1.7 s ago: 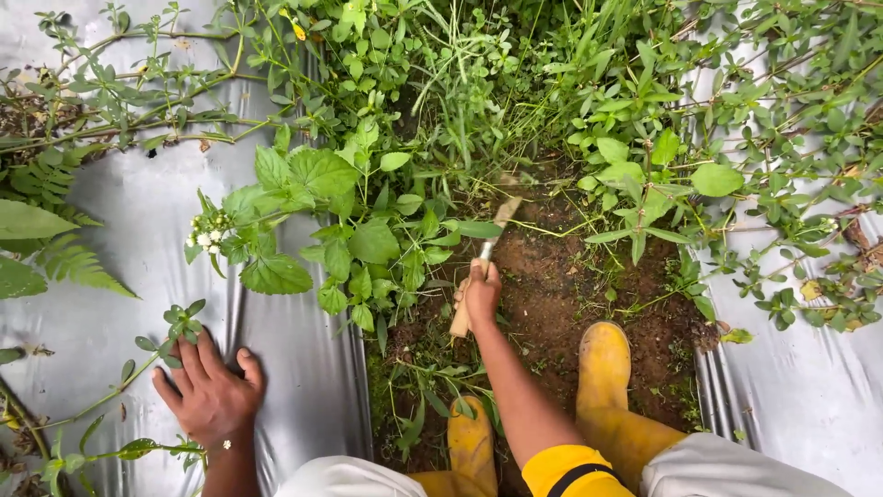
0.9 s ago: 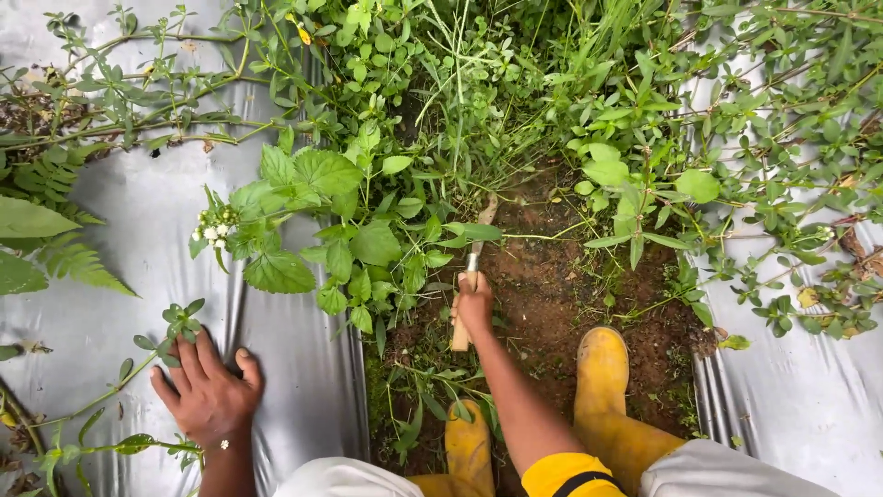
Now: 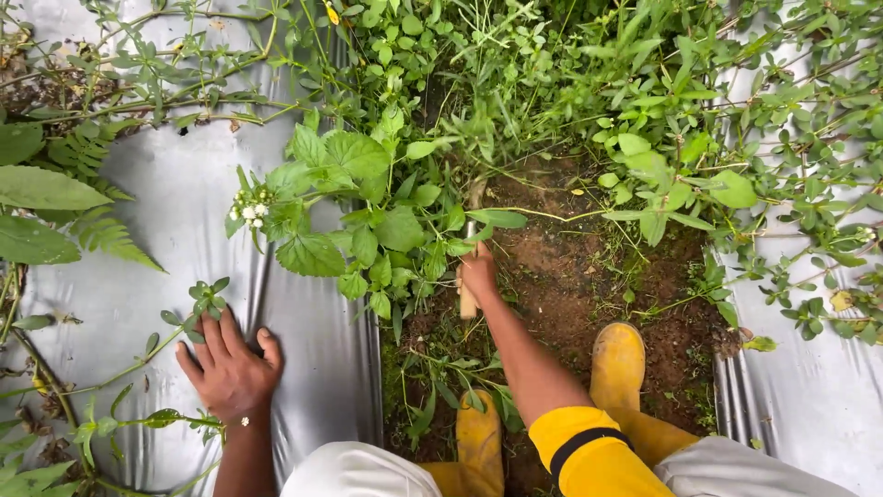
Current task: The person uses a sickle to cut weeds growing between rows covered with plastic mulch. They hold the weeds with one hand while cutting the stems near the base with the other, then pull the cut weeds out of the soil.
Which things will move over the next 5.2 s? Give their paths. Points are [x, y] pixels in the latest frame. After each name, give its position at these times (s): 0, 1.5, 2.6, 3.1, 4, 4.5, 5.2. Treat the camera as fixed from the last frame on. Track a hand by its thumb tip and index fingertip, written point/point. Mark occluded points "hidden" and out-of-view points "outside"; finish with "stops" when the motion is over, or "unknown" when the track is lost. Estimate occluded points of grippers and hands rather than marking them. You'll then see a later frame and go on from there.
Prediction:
sickle with wooden handle: [470, 232] [457, 267] [480, 246] [488, 242] [472, 256] [470, 262] [490, 261]
broad-leaved weed with white flowers: [356, 204] [361, 207] [356, 209] [377, 243] [430, 335] [444, 345] [448, 362]
right hand: [470, 254]/[470, 244] [461, 288]/[450, 283] [474, 262]/[474, 254] [478, 271]/[486, 261] [472, 283]/[473, 280] [484, 290]/[480, 285] [487, 284]/[485, 284]

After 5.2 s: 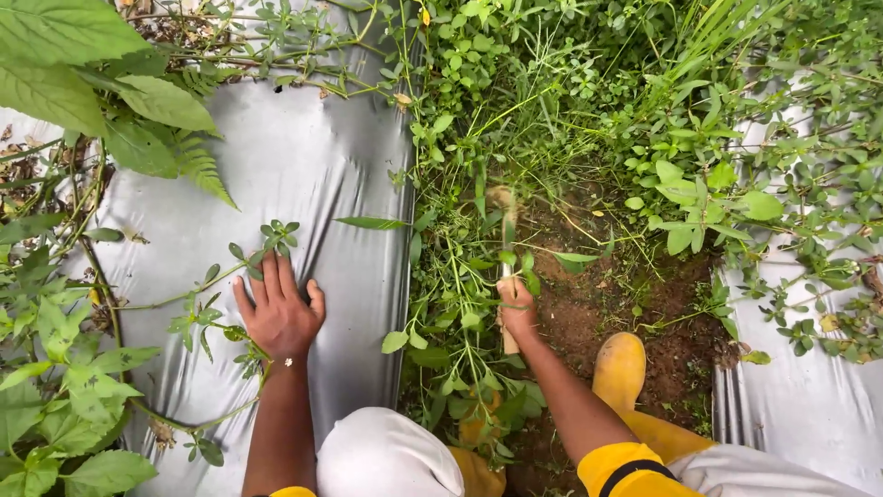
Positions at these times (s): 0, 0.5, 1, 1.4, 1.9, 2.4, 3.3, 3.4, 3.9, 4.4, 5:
sickle with wooden handle: [508, 262] [492, 273] [485, 271] [519, 237] [504, 259] [501, 278] [650, 288] [697, 296] [772, 342] [861, 305] [772, 380]
broad-leaved weed with white flowers: [462, 338] [462, 338] [462, 338] [462, 338] [462, 338] [462, 338] [462, 338] [462, 338] [471, 318] [583, 285] [585, 117]
left hand: [308, 280]/[282, 256] [308, 281]/[282, 255] [308, 281]/[281, 255] [309, 280]/[282, 254] [309, 278]/[282, 254] [309, 280]/[283, 254] [321, 281]/[297, 255] [371, 293]/[357, 271] [496, 373]/[499, 350] [503, 272]/[524, 260] [559, 125]/[541, 100]
right hand: [503, 283]/[500, 284] [489, 294]/[488, 297] [483, 301]/[492, 287] [511, 269]/[511, 274] [504, 283]/[503, 279] [500, 307]/[509, 298] [654, 334]/[657, 314] [702, 344]/[707, 318] [798, 403]/[796, 365] [855, 373]/[848, 353] [754, 431]/[750, 409]

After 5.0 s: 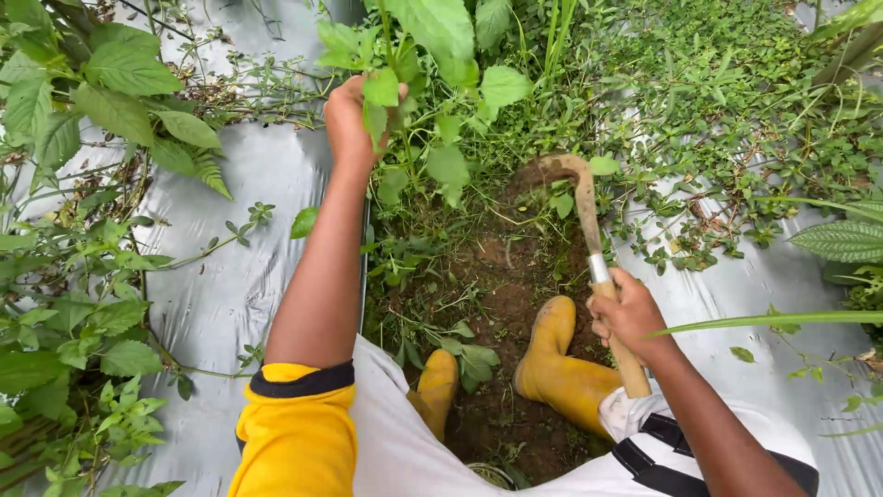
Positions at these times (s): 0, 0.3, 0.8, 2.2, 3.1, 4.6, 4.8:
sickle with wooden handle: [596, 258] [530, 294] [499, 281] [488, 290] [499, 287] [493, 288] [493, 291]
broad-leaved weed with white flowers: [411, 83] [390, 90] [409, 83] [395, 95] [388, 94] [396, 88] [406, 86]
left hand: [403, 92]/[392, 81] [397, 107]/[388, 114] [412, 112]/[416, 119] [395, 109]/[391, 114] [388, 111]/[382, 118] [408, 119]/[394, 115] [409, 127]/[405, 121]
right hand: [591, 298]/[590, 286] [524, 311]/[517, 313] [488, 298]/[481, 302] [480, 308]/[480, 311] [491, 303]/[484, 310] [484, 299]/[478, 315] [489, 303]/[479, 317]

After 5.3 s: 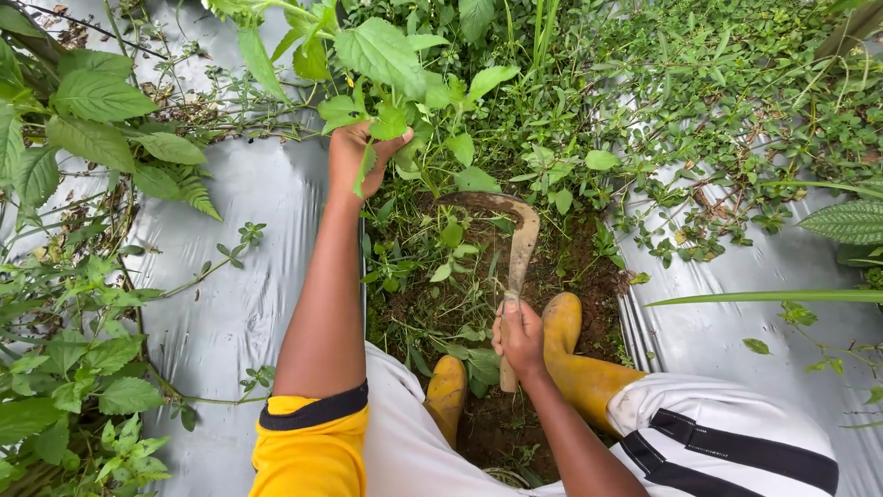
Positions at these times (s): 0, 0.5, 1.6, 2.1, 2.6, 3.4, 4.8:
sickle with wooden handle: [512, 293] [504, 296] [503, 298] [504, 295] [510, 292] [496, 303] [503, 291]
broad-leaved weed with white flowers: [386, 94] [396, 97] [398, 96] [381, 93] [379, 90] [421, 95] [418, 105]
left hand: [396, 133]/[386, 142] [400, 132]/[394, 152] [410, 129]/[409, 132] [397, 125]/[388, 126] [391, 125]/[381, 127] [448, 142]/[439, 150] [427, 144]/[411, 143]
right hand: [511, 301]/[495, 318] [502, 304]/[492, 324] [501, 305]/[495, 326] [497, 307]/[489, 327] [499, 304]/[492, 322] [482, 318]/[487, 322] [488, 306]/[487, 314]

